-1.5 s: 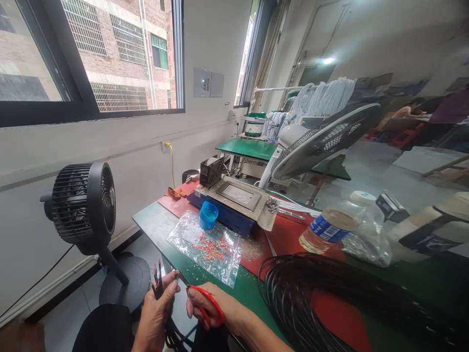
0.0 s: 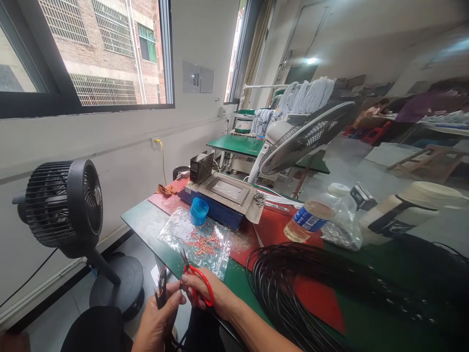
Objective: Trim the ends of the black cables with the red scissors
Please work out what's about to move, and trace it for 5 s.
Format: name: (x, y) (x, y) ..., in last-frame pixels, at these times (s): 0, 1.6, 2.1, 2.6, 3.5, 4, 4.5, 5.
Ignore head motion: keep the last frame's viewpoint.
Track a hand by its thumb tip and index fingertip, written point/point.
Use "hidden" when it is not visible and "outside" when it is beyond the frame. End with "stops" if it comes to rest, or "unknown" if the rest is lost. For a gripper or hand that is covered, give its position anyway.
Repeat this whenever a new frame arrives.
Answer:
red-handled scissors: (194, 277) outside (196, 276) (208, 270) (206, 271) (207, 267) (200, 283) (202, 280)
small bunch of black cables: (163, 301) hidden (154, 316) (166, 308) (172, 292) (170, 288) (165, 283) (168, 281)
single black cable: hidden hidden (174, 292) (187, 291) (183, 282) hidden hidden hidden
right hand: (181, 274)/(190, 296) outside (180, 282)/(178, 283) (191, 269)/(191, 281) (190, 277)/(187, 275) (193, 270)/(193, 277) (190, 284)/(211, 287) (195, 276)/(213, 282)

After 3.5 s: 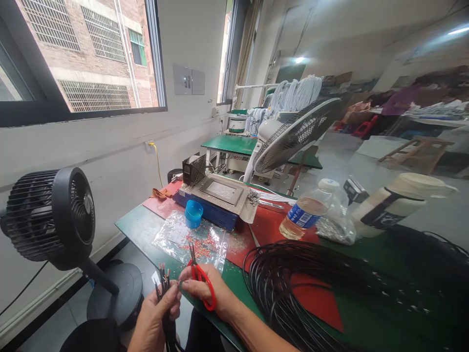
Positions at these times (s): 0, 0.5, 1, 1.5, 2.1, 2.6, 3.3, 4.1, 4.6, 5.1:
red-handled scissors: (199, 277) (200, 272) (195, 289) (197, 285) (198, 274) (197, 273) (197, 277) (198, 282) (198, 279) (196, 279)
small bunch of black cables: (165, 301) (163, 296) (158, 292) (162, 289) (166, 295) (170, 299) (171, 300) (170, 303) (169, 300) (169, 300)
left hand: (179, 282)/(180, 288) (176, 276)/(179, 282) (172, 268)/(174, 274) (175, 265)/(177, 267) (177, 272)/(179, 271) (184, 279)/(184, 280) (183, 282)/(186, 289) (183, 286)/(184, 302) (180, 283)/(183, 296) (180, 280)/(183, 290)
right hand: (182, 284)/(181, 282) (185, 276)/(187, 283) (184, 291)/(205, 293) (190, 282)/(208, 287) (184, 276)/(192, 281) (184, 272)/(190, 285) (186, 276)/(190, 296) (184, 280)/(190, 305) (185, 274)/(187, 299) (182, 280)/(188, 297)

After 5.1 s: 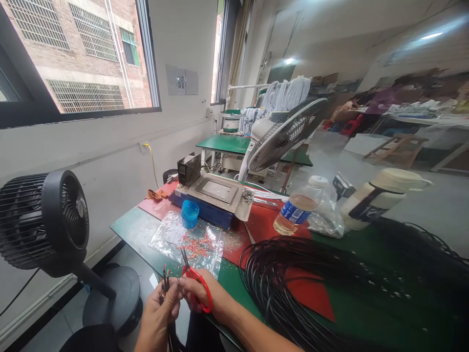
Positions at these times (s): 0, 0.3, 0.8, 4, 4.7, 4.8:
red-handled scissors: (193, 279) (194, 279) (194, 279) (194, 253) (184, 282) (186, 283)
small bunch of black cables: (167, 301) (167, 302) (167, 303) (136, 291) (133, 298) (132, 298)
single black cable: hidden hidden hidden (188, 256) (176, 280) (176, 282)
left hand: (177, 281)/(181, 291) (176, 282)/(179, 295) (178, 282)/(181, 294) (147, 274)/(158, 272) (140, 283)/(153, 279) (138, 284)/(153, 279)
right hand: (179, 281)/(186, 297) (180, 280)/(184, 300) (182, 275)/(184, 299) (177, 247)/(176, 248) (165, 278)/(163, 278) (165, 282)/(165, 281)

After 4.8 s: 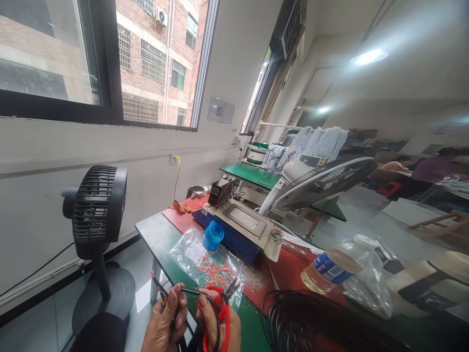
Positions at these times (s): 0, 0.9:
red-handled scissors: (220, 305) (217, 314)
single black cable: (210, 300) (205, 309)

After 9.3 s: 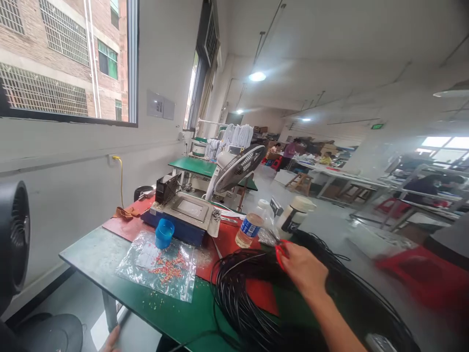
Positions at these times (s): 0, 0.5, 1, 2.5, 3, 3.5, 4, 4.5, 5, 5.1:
red-handled scissors: (278, 250) (196, 298) (180, 305) (170, 309) (171, 305) (169, 315) (169, 315) (178, 302) (186, 294) (183, 293)
small bunch of black cables: hidden hidden outside (134, 345) (129, 350) (132, 351) outside outside (150, 344) (148, 340)
single black cable: hidden hidden (158, 338) (148, 322) (143, 322) (146, 326) (144, 328) hidden hidden hidden
right hand: (282, 251)/(282, 256) (180, 310)/(175, 310) (166, 325)/(166, 326) (171, 304)/(175, 305) (170, 301)/(178, 305) (166, 312)/(172, 307) (169, 306)/(175, 309) (166, 308)/(168, 312) (173, 298)/(172, 307) (174, 294)/(171, 305)

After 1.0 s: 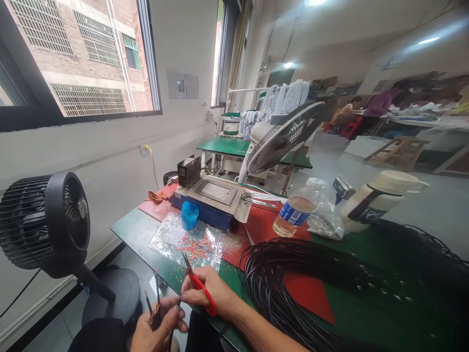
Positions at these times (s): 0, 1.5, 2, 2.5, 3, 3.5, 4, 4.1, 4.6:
red-handled scissors: (197, 285) (191, 285) (192, 282) (189, 289) (189, 290) (197, 280) (204, 275) (201, 274) (198, 288)
small bunch of black cables: (156, 321) (157, 307) (153, 310) (155, 312) (153, 315) (154, 317) (169, 311) (167, 307) (162, 296)
single black cable: (177, 308) (169, 292) (165, 291) (167, 295) (165, 296) hidden hidden hidden hidden
left hand: (179, 301)/(180, 300) (169, 281)/(173, 284) (166, 281)/(171, 278) (168, 284)/(174, 285) (167, 287)/(171, 286) (171, 284)/(172, 285) (190, 288)/(189, 293) (186, 282)/(185, 285) (179, 267)/(180, 275)
right hand: (182, 299)/(184, 299) (192, 281)/(196, 282) (190, 278)/(198, 283) (186, 287)/(192, 283) (189, 282)/(195, 286) (185, 284)/(188, 287) (189, 277)/(191, 284) (190, 274)/(191, 282) (186, 289)/(204, 290)

